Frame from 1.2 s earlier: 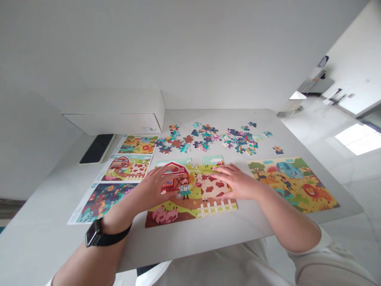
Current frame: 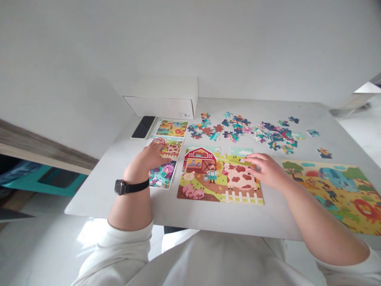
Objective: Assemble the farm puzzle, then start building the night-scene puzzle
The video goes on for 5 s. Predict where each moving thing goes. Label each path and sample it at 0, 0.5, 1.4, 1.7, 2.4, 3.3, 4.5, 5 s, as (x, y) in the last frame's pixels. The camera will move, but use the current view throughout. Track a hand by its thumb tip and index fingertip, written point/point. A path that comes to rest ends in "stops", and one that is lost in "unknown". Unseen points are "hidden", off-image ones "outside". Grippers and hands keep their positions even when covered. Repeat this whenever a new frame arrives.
pale green sky puzzle piece: (299, 136) (299, 136) (299, 136) (299, 136) (300, 137) (224, 147) (222, 150) (221, 149)
left hand: (170, 159)/(166, 146) (164, 144)/(164, 140) (205, 165)/(209, 160) (206, 165)/(209, 161) (205, 162)/(208, 159) (207, 165)/(213, 164) (207, 165)/(213, 163) (210, 168)/(213, 157)
right hand: (248, 167)/(242, 161) (248, 167)/(242, 162) (250, 165)/(240, 161) (264, 166)/(256, 159) (295, 140)/(297, 137) (226, 147)/(225, 145) (228, 152)/(228, 151) (239, 141)/(238, 141)

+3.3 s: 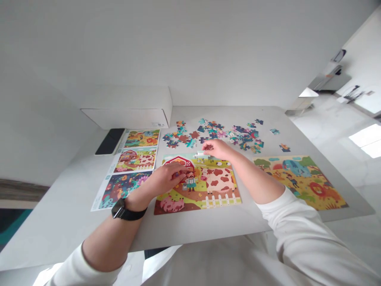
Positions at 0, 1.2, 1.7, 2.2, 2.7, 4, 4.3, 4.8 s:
pile of loose puzzle pieces: (213, 133) (213, 133) (213, 133) (213, 133) (213, 133) (215, 131) (208, 132) (209, 124)
left hand: (184, 175)/(191, 172) (184, 175)/(191, 171) (188, 177)/(190, 165) (198, 190)/(199, 166) (203, 195)/(205, 171) (210, 153)/(209, 141) (221, 150)/(222, 138) (250, 154)/(255, 147)
right hand: (203, 153)/(202, 152) (206, 158)/(206, 157) (213, 147)/(212, 147) (264, 177)/(261, 172) (267, 181)/(269, 169) (243, 134)/(249, 125) (223, 131)/(229, 123) (257, 123)/(254, 119)

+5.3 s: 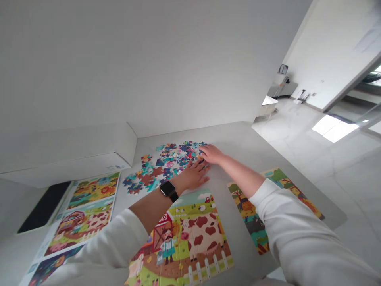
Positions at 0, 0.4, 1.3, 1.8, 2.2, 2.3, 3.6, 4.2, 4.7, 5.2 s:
farm jigsaw puzzle: (176, 241) (176, 241) (176, 241) (176, 241) (176, 241) (177, 244) (255, 193) (246, 180) (257, 180) (257, 180)
safari animal jigsaw puzzle: (268, 203) (268, 203) (251, 178) (236, 156) (234, 149) stops
left hand: (208, 178)/(210, 168) (213, 188)/(217, 175) (247, 204)/(245, 181) (229, 173)/(228, 158) (176, 219)/(185, 197) (148, 251)/(158, 221) (260, 222)/(250, 194) (244, 203)/(238, 180) (203, 200)/(200, 183) (159, 171)/(154, 161)
right hand: (202, 153)/(197, 149) (218, 160)/(213, 153) (254, 185)/(255, 170) (237, 161)/(240, 150) (219, 205)/(217, 183) (203, 237)/(201, 208) (269, 192)/(266, 180) (256, 180)/(256, 170) (232, 177)/(228, 168) (178, 154)/(181, 144)

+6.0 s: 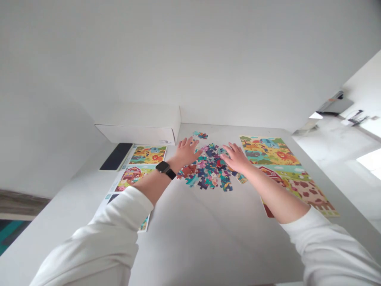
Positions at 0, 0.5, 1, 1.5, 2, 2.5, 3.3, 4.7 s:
dark blue corner puzzle piece: hidden hidden hidden (209, 151) (216, 178) (221, 195) (216, 195) (179, 200)
left hand: (200, 150)/(197, 141) (206, 147)/(204, 139) (202, 154)/(201, 145) (208, 194)/(206, 192) (221, 224)/(219, 225) (216, 207)/(212, 205) (213, 194)/(207, 198) (176, 192)/(176, 191)
right hand: (220, 155)/(221, 146) (221, 172)/(222, 159) (221, 171)/(221, 160) (206, 155)/(210, 150) (218, 184)/(210, 170) (223, 202)/(218, 185) (224, 199)/(222, 196) (228, 195)/(224, 195)

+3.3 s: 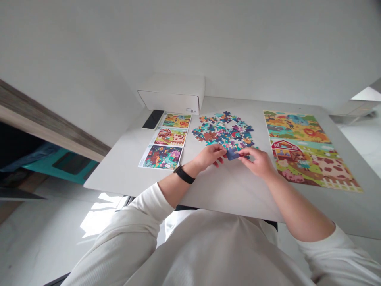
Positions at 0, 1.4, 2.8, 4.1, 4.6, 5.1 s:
dark blue corner puzzle piece: (232, 154) (200, 156) (200, 156) (200, 156) (200, 156) (201, 149)
teal and yellow corner puzzle piece: hidden (244, 155) (257, 149) (234, 155) (254, 160) (253, 182)
left hand: (230, 151)/(225, 154) (199, 148)/(198, 149) (200, 151)/(200, 150) (232, 159)/(226, 163) (202, 151)/(201, 148) (202, 154)/(204, 148)
right hand: (239, 157)/(238, 154) (243, 155)/(239, 156) (253, 151)/(256, 147) (237, 160)/(233, 148) (259, 164)/(255, 160) (260, 187)/(255, 185)

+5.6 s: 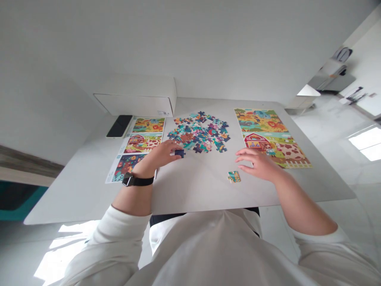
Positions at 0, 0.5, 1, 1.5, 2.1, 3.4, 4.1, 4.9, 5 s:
dark purple and red puzzle piece: hidden hidden hidden (199, 142) (199, 142) (201, 150) (210, 157) (207, 150) (206, 152)
left hand: (180, 156)/(183, 150) (199, 163)/(202, 152) (198, 154)/(200, 143) (172, 143)/(172, 136) (175, 145)/(171, 146) (196, 155)/(198, 149) (200, 157)/(203, 153) (202, 151)/(200, 156) (202, 151)/(199, 155)
right hand: (239, 165)/(236, 164) (220, 152)/(213, 150) (219, 144)/(213, 142) (214, 149)/(209, 145) (214, 149)/(209, 145) (210, 151)/(201, 149) (209, 159)/(208, 157) (208, 151)/(211, 152) (207, 152)/(210, 153)

